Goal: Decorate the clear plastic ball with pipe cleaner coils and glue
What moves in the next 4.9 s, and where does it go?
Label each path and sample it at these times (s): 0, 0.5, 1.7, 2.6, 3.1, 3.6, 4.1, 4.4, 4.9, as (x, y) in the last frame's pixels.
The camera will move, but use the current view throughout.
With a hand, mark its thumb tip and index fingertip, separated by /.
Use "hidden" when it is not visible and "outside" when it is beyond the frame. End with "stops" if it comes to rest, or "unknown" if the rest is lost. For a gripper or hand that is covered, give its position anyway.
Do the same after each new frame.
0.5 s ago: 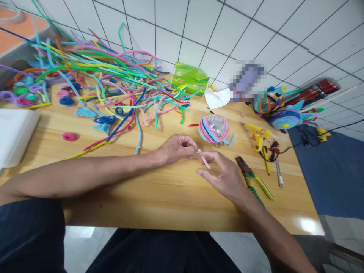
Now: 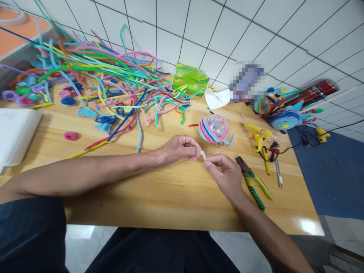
short pale pink pipe cleaner: (202, 154) (201, 153) (203, 156) (204, 155) (202, 158) (202, 161) (201, 163) (203, 162) (199, 164)
left hand: (202, 154)/(199, 154) (205, 157)/(198, 155) (207, 161)/(200, 158) (208, 158)/(201, 156) (208, 160)/(201, 160) (207, 161)/(200, 163) (208, 163)/(199, 165) (205, 161)/(199, 164) (199, 163)/(195, 166)
right hand: (207, 160)/(207, 164) (218, 159)/(214, 159) (207, 158)/(204, 158) (208, 158)/(206, 162) (204, 159)/(203, 158) (204, 162)/(202, 162) (205, 164)/(203, 166) (204, 163)/(205, 163) (201, 165)/(202, 164)

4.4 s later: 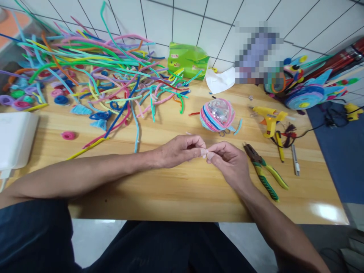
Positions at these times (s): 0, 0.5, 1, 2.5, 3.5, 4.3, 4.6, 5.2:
short pale pink pipe cleaner: (205, 153) (202, 155) (201, 155) (205, 161) (206, 156) (204, 150) (204, 148) (204, 152)
left hand: (207, 152)/(201, 155) (201, 155)/(197, 157) (205, 154)/(199, 157) (210, 163)/(202, 161) (209, 156)/(202, 155) (204, 151)/(198, 150) (199, 150)/(197, 150) (206, 155)/(200, 154)
right hand: (207, 154)/(208, 155) (203, 156)/(205, 156) (201, 156)/(205, 152) (203, 160)/(205, 157) (206, 154)/(209, 152) stops

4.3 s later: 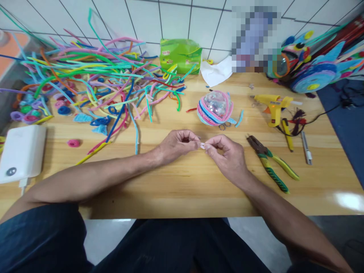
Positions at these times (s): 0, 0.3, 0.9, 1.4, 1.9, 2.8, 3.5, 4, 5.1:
left hand: (202, 146)/(197, 146) (198, 146)/(196, 146) (204, 150)/(199, 150) (203, 148)/(197, 150) (207, 144)/(201, 148) (202, 150)/(199, 154) stops
right hand: (205, 145)/(205, 148) (206, 146)/(205, 144) (205, 148)/(201, 149) (205, 148)/(200, 147) (205, 146)/(207, 142) (201, 152)/(206, 155) (204, 148)/(202, 150) stops

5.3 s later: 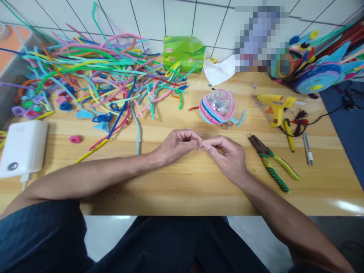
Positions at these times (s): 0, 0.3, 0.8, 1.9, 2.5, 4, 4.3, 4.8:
short pale pink pipe cleaner: (202, 143) (205, 141) (205, 144) (205, 148) (205, 149) (215, 130) stops
clear plastic ball decorated with pipe cleaners: (218, 106) (218, 106) (218, 106) (218, 106) (218, 106) (205, 121) stops
left hand: (202, 144)/(199, 149) (202, 143)/(196, 147) (205, 145)/(201, 148) (207, 147)/(204, 148) (205, 144)/(203, 141) (206, 129)/(201, 108) (213, 132)/(204, 109) (219, 132)/(202, 109)
right hand: (205, 145)/(203, 147) (210, 144)/(209, 142) (206, 145)/(209, 148) (205, 148)/(209, 152) (212, 149)/(214, 153) (221, 132)/(222, 138) stops

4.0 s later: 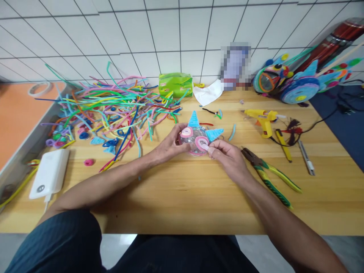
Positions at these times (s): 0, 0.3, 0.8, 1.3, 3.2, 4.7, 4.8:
clear plastic ball decorated with pipe cleaners: (194, 140) (196, 140) (196, 140) (195, 141) (190, 134) (189, 129) (189, 129)
yellow hot glue gun: (263, 118) (263, 118) (263, 118) (263, 118) (266, 116) (230, 142) (230, 142)
left hand: (194, 147)/(191, 128) (199, 150)/(193, 129) (205, 150)/(191, 129) (204, 146)/(190, 129) (198, 147)/(185, 123) (197, 141)/(184, 121) (197, 141)/(184, 121)
right hand: (207, 149)/(211, 154) (207, 149)/(210, 153) (206, 149)/(209, 153) (206, 149)/(209, 153) (252, 121)/(258, 124) (222, 151)/(219, 146) (222, 151)/(219, 147)

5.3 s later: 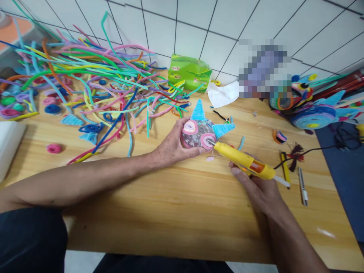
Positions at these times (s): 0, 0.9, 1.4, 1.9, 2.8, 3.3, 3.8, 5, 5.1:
yellow hot glue gun: (245, 161) (246, 161) (250, 161) (249, 159) (253, 158) (314, 134) (275, 141) stops
right hand: (232, 168)/(228, 164) (232, 168)/(229, 166) (236, 166)/(232, 166) (234, 166)/(231, 164) (236, 165)/(233, 163) (287, 139)/(285, 141) (271, 156)/(283, 162) (222, 170)/(217, 170) (220, 170)/(214, 169)

